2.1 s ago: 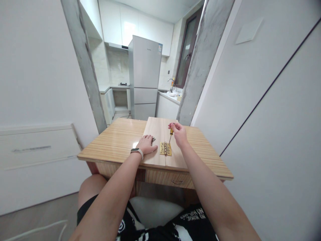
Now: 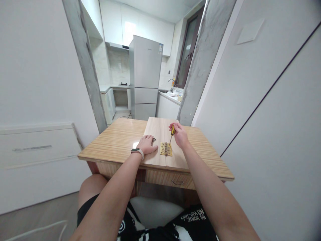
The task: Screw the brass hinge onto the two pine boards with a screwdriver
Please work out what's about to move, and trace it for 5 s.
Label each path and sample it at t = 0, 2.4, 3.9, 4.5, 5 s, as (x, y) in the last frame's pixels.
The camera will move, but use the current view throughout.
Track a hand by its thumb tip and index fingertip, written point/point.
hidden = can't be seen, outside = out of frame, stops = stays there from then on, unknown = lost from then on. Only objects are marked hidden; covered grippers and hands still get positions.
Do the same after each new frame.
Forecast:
right hand: (175, 123)/(171, 126) (168, 123)/(168, 128) (168, 121)/(168, 127) (174, 117)/(176, 127) (178, 117)/(174, 127)

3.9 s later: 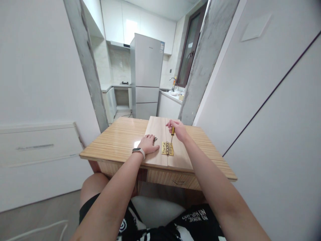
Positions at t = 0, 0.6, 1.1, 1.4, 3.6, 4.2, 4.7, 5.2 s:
right hand: (169, 121)/(169, 127) (175, 116)/(177, 126) (179, 117)/(176, 127) (169, 121)/(172, 129) (172, 121)/(172, 129) (172, 119)/(175, 131) unknown

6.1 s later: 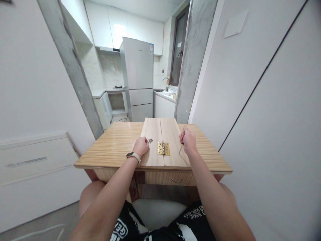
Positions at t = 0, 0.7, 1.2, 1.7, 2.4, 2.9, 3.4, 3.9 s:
yellow and black screwdriver: (182, 143) (183, 144) (183, 143) (183, 143) (182, 139) (165, 132) (162, 132) (158, 132)
left hand: (147, 143)/(148, 143) (154, 143)/(156, 144) (158, 144)/(161, 144) stops
right hand: (183, 125)/(184, 136) (184, 127)/(186, 137) (184, 127)/(185, 138) (184, 127)/(185, 139) (183, 125)/(183, 135) (165, 122)/(167, 127) (161, 121)/(162, 127) (158, 122)/(158, 123)

